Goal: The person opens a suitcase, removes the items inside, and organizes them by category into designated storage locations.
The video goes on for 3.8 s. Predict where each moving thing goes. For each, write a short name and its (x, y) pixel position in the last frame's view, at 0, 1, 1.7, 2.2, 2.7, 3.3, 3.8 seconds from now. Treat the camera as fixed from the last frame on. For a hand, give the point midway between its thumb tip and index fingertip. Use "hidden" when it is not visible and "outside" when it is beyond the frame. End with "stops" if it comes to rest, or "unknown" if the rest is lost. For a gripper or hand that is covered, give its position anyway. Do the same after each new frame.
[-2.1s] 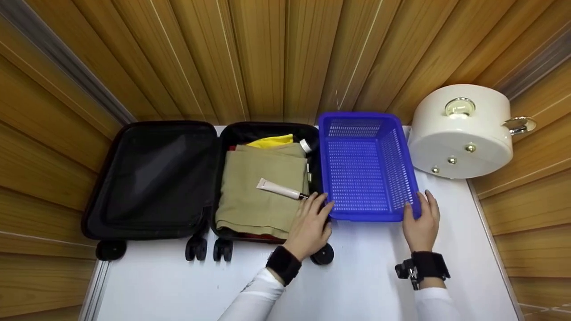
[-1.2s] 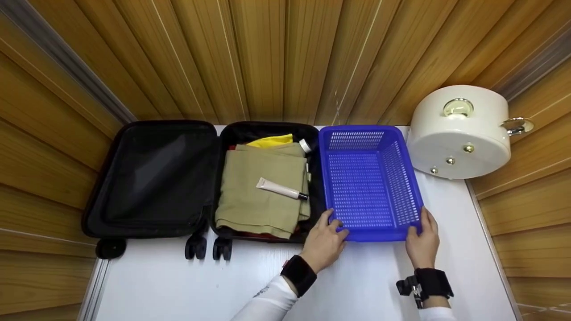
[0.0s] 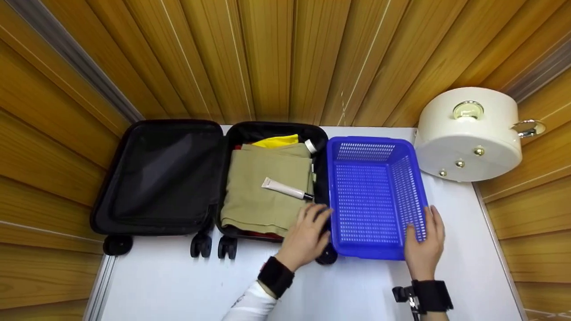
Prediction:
folded khaki garment: (267, 191) (271, 192) (272, 192) (273, 191) (271, 185) (255, 187) (313, 176)
left hand: (335, 223) (247, 197) (251, 195) (248, 190) (255, 164) (239, 169) (293, 181)
right hand: (423, 218) (314, 210) (313, 208) (319, 202) (314, 198) (301, 202) (365, 185)

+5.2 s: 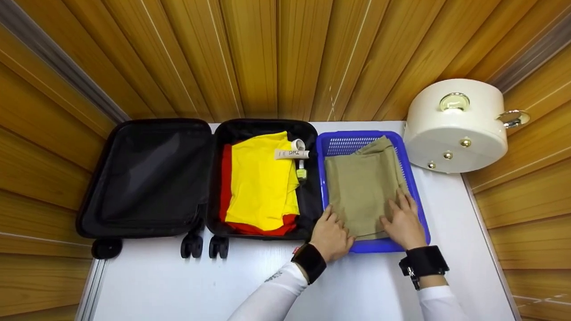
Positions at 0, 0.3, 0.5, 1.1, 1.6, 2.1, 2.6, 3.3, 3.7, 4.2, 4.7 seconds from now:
folded yellow garment: (261, 180) (261, 180) (261, 180) (261, 180) (263, 180) (264, 179) (264, 179) (255, 181) (256, 182) (267, 170) (282, 162)
left hand: (354, 237) (353, 237) (355, 236) (305, 189) (254, 196) (258, 196) (261, 197) (248, 189) (248, 189) (258, 185) (274, 178)
right hand: (391, 210) (378, 205) (375, 202) (361, 187) (298, 193) (288, 194) (286, 193) (281, 189) (282, 186) (296, 176) (311, 168)

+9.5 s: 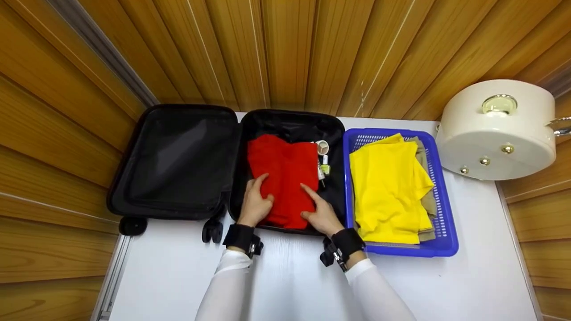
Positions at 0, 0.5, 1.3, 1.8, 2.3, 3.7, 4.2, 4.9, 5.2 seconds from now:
folded red garment: (284, 179) (286, 180) (304, 175) (365, 170) (396, 177) (392, 188) (389, 155) stops
left hand: (273, 187) (273, 184) (283, 173) (340, 169) (372, 181) (377, 234) (376, 225) (308, 231) (310, 235)
right hand: (307, 201) (308, 195) (343, 178) (411, 172) (438, 184) (398, 229) (397, 231) (377, 251) (375, 251)

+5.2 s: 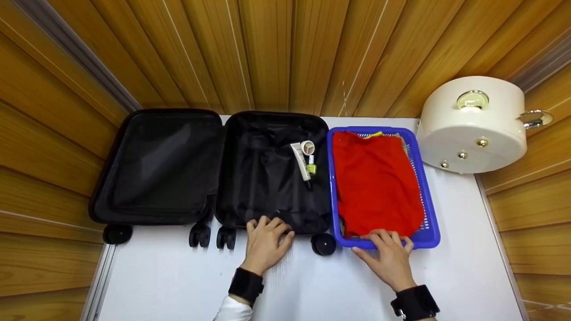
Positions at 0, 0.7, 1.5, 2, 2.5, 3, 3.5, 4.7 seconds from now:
blue plastic basket: (380, 187) (376, 158) (375, 152) stops
cream cosmetics organizer with gold trim: (472, 124) (472, 124) (472, 124) (472, 124) (473, 125) (482, 145) (498, 189) (456, 262)
right hand: (362, 247) (357, 213) (386, 180) (476, 124) (485, 124) (496, 146) (513, 196) (458, 260)

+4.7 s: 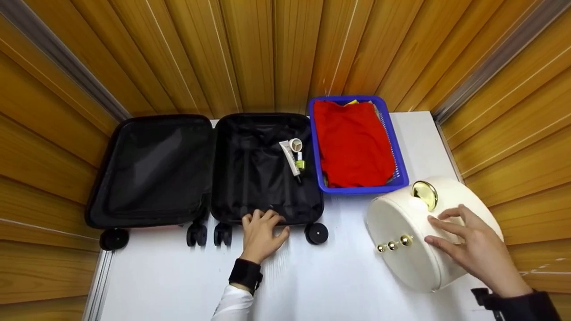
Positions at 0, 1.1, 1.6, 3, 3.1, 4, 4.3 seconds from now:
cream cosmetics organizer with gold trim: (433, 234) (414, 234) stops
cream drawer with gold knob: (406, 243) (406, 243) (406, 243) (364, 233) stops
left hand: (291, 227) (299, 223) (340, 229) (347, 234) (343, 234) (323, 201) (309, 174)
right hand: (435, 232) (437, 217) stops

